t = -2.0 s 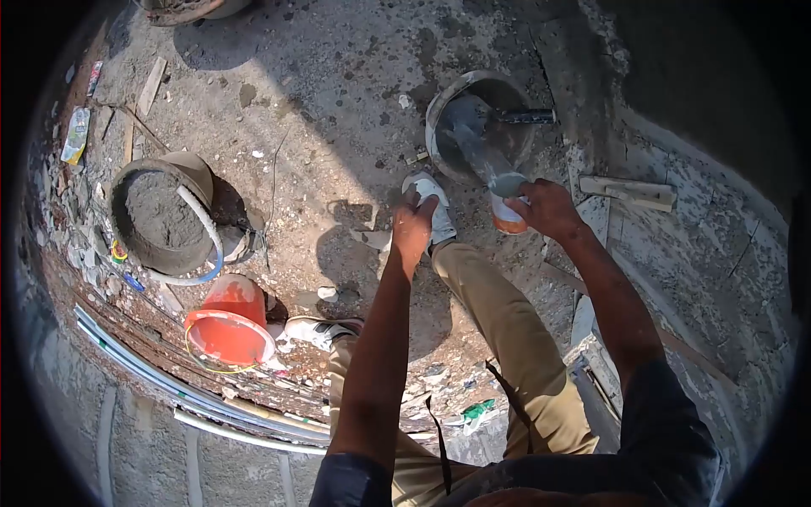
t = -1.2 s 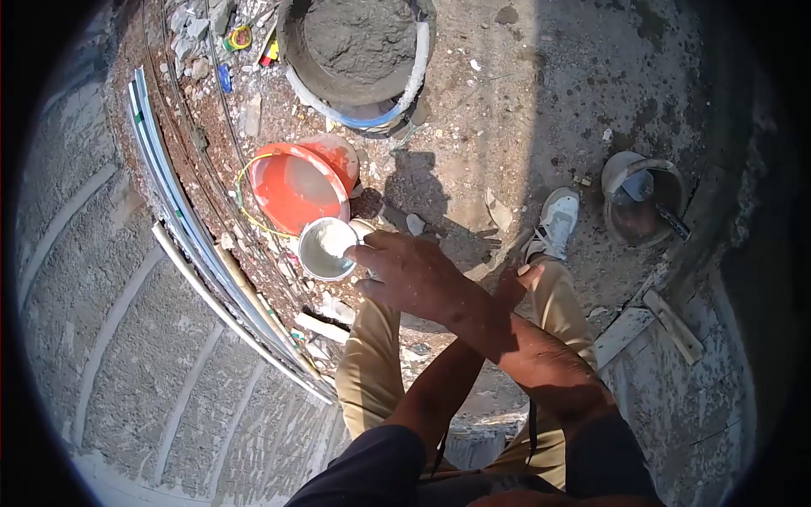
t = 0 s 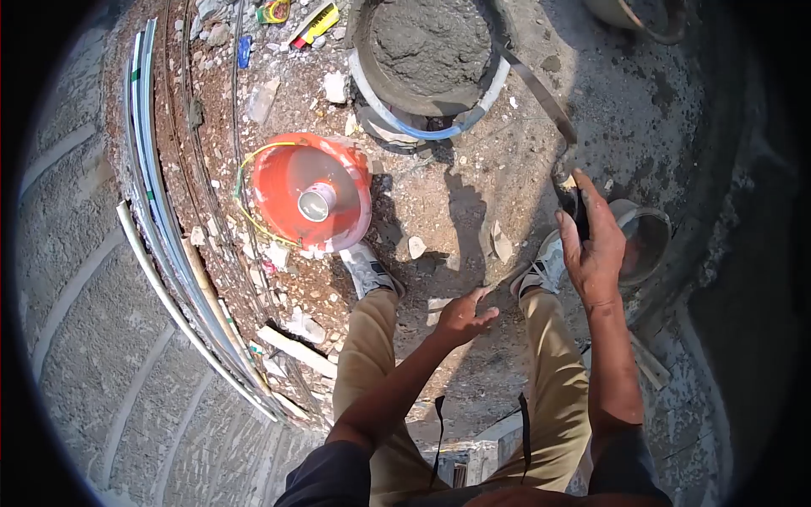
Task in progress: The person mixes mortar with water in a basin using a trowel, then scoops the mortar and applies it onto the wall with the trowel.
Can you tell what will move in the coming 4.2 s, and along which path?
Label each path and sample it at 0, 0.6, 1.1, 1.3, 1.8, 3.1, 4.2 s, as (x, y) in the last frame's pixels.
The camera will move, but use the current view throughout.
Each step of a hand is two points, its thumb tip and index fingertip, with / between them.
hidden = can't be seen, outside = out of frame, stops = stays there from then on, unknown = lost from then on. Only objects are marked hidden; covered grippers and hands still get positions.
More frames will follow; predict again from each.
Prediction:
steel trowel with black handle: (560, 131) (501, 46) (613, 149) (690, 246) (652, 128) (416, 77) (501, 166)
small gray mixing bucket with wire handle: (636, 242) (636, 242) (636, 242) (636, 242) (599, 218) (438, 219) (453, 197)
left hand: (496, 312)/(484, 287) (475, 300)/(470, 276) (505, 294)/(492, 280) (591, 273)/(566, 248) (567, 236)/(557, 230) (431, 267)/(426, 258) (428, 229)/(436, 220)
right hand: (565, 214)/(580, 172) (498, 99)/(507, 72) (615, 225)/(631, 197) (672, 262)/(668, 264) (665, 192)/(658, 175) (401, 88)/(417, 92) (541, 222)/(536, 188)

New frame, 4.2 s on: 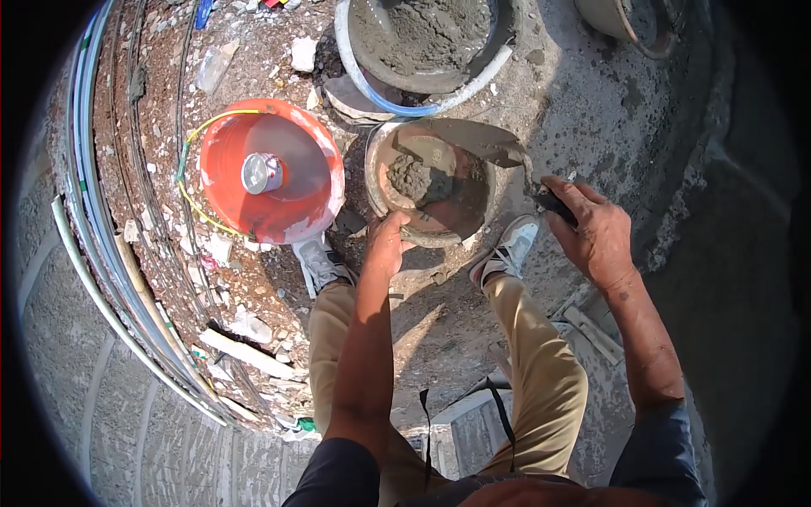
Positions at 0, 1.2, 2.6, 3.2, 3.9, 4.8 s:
steel trowel with black handle: (504, 153) (473, 116) (417, 18) (483, 120) outside (444, 78)
right hand: (552, 214)/(550, 179) (505, 177)/(510, 147) (421, 30)/(424, 38) (502, 186)/(507, 162) (545, 17)/outside (465, 116)/(466, 107)

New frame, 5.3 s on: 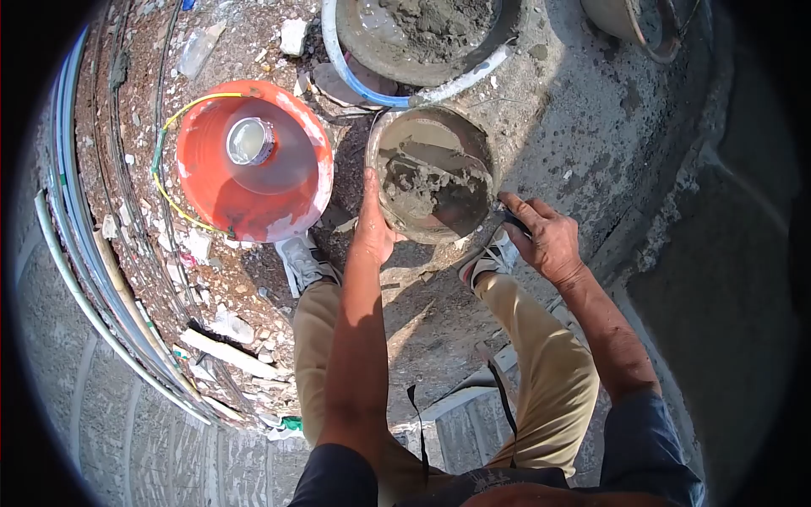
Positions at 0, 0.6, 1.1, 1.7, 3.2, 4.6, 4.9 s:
steel trowel with black handle: (464, 172) (471, 30) (448, 45) (424, 74) (443, 163) (464, 161) (457, 208)
right hand: (511, 223)/(506, 191) (501, 59)/(502, 40) (479, 72)/(483, 61) (463, 109)/(465, 97) (466, 200)/(466, 184) (502, 207)/(496, 184) (501, 236)/(486, 209)

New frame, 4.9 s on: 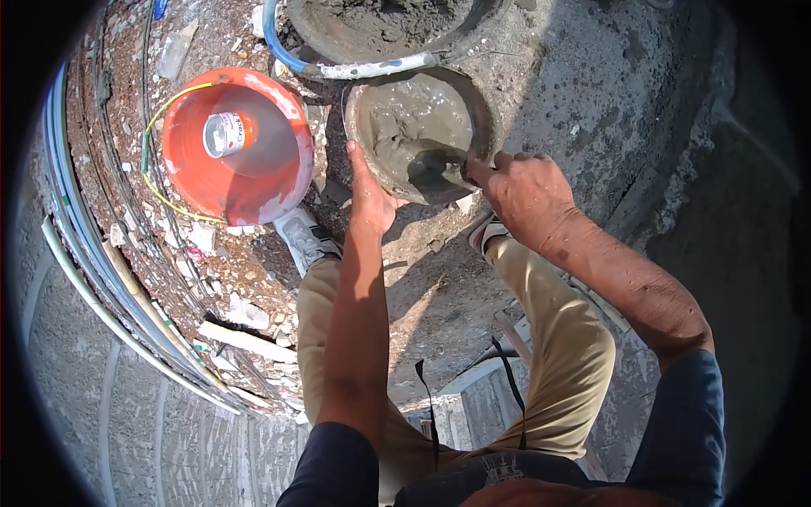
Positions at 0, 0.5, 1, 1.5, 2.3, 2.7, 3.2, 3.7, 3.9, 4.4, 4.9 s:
steel trowel with black handle: (446, 165) (452, 168) (455, 122) (426, 139) outside outside outside (361, 6) (357, 2) (426, 22) (484, 86)
right hand: (498, 192)/(478, 164) (464, 180)/(472, 168) (477, 163)/(479, 140) (452, 169)/(446, 153) outside outside (413, 5)/(431, 0) (371, 20)/(393, 30) (371, 23)/(384, 41) (446, 63)/(448, 78) (517, 158)/(515, 139)

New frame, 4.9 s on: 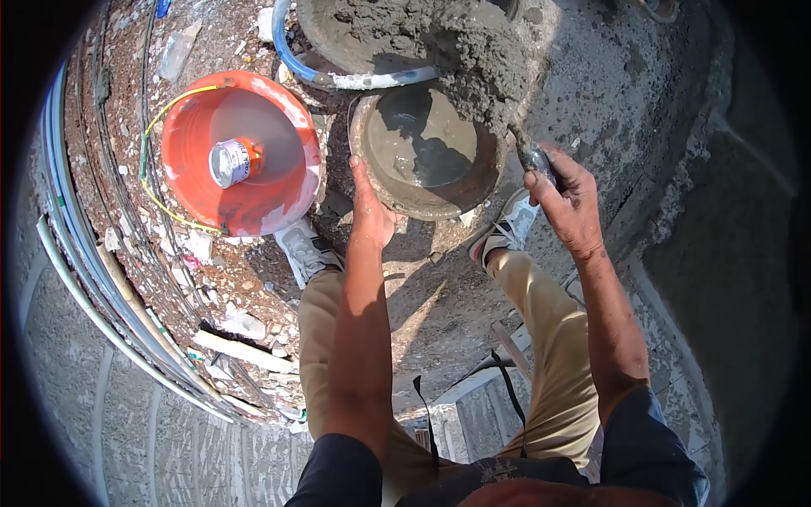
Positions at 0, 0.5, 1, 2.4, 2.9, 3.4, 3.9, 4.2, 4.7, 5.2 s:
steel trowel with black handle: (498, 101) (464, 158) (508, 186) (234, 244) (338, 296) (610, 112) (622, 200) (598, 196) (590, 153) (559, 164)
small gray mixing bucket with wire handle: (427, 148) (428, 151) (425, 159) (589, 142) (477, 151) (560, 147) (545, 133) (536, 127) (567, 125) (569, 129)
left hand: (350, 156)/(379, 154) (368, 161)/(357, 148) (399, 238)/(400, 233) (430, 382)/(505, 326) (408, 304)/(441, 258) (502, 222)/(487, 197) (522, 155)/(489, 159) (507, 152)/(507, 151) (540, 147)/(536, 125) (542, 151)/(531, 129)
right hand: (529, 176)/(527, 155) (493, 212)/(494, 185) (509, 260)/(513, 242) (421, 347)/(410, 284) (477, 404)/(481, 345) (593, 199)/(582, 181) (592, 220)/(589, 216) (588, 234)/(592, 224) (602, 182)/(601, 167) (564, 174)/(567, 164)

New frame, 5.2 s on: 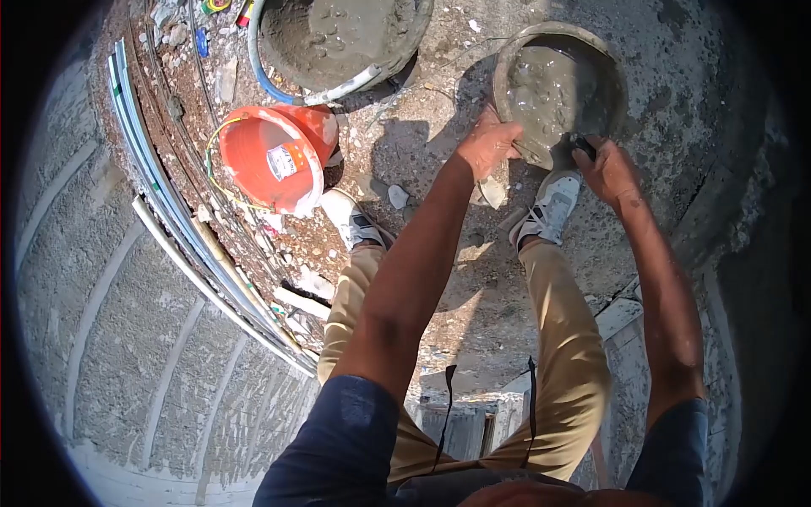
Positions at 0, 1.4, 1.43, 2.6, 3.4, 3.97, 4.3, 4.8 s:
steel trowel with black handle: (570, 139) (604, 82) (597, 89) (605, 338) hidden hidden hidden hidden
small gray mixing bucket with wire handle: (559, 96) (548, 91) (548, 91) (570, 235) hidden hidden outside hidden
left hand: (522, 126)/(518, 103) (505, 112)/(512, 113) (507, 114)/(513, 114) (475, 324)/(480, 304) unknown
right hand: (573, 151)/(584, 139) (629, 132)/(626, 118) (616, 133)/(615, 121) (612, 400)/(625, 355) unknown

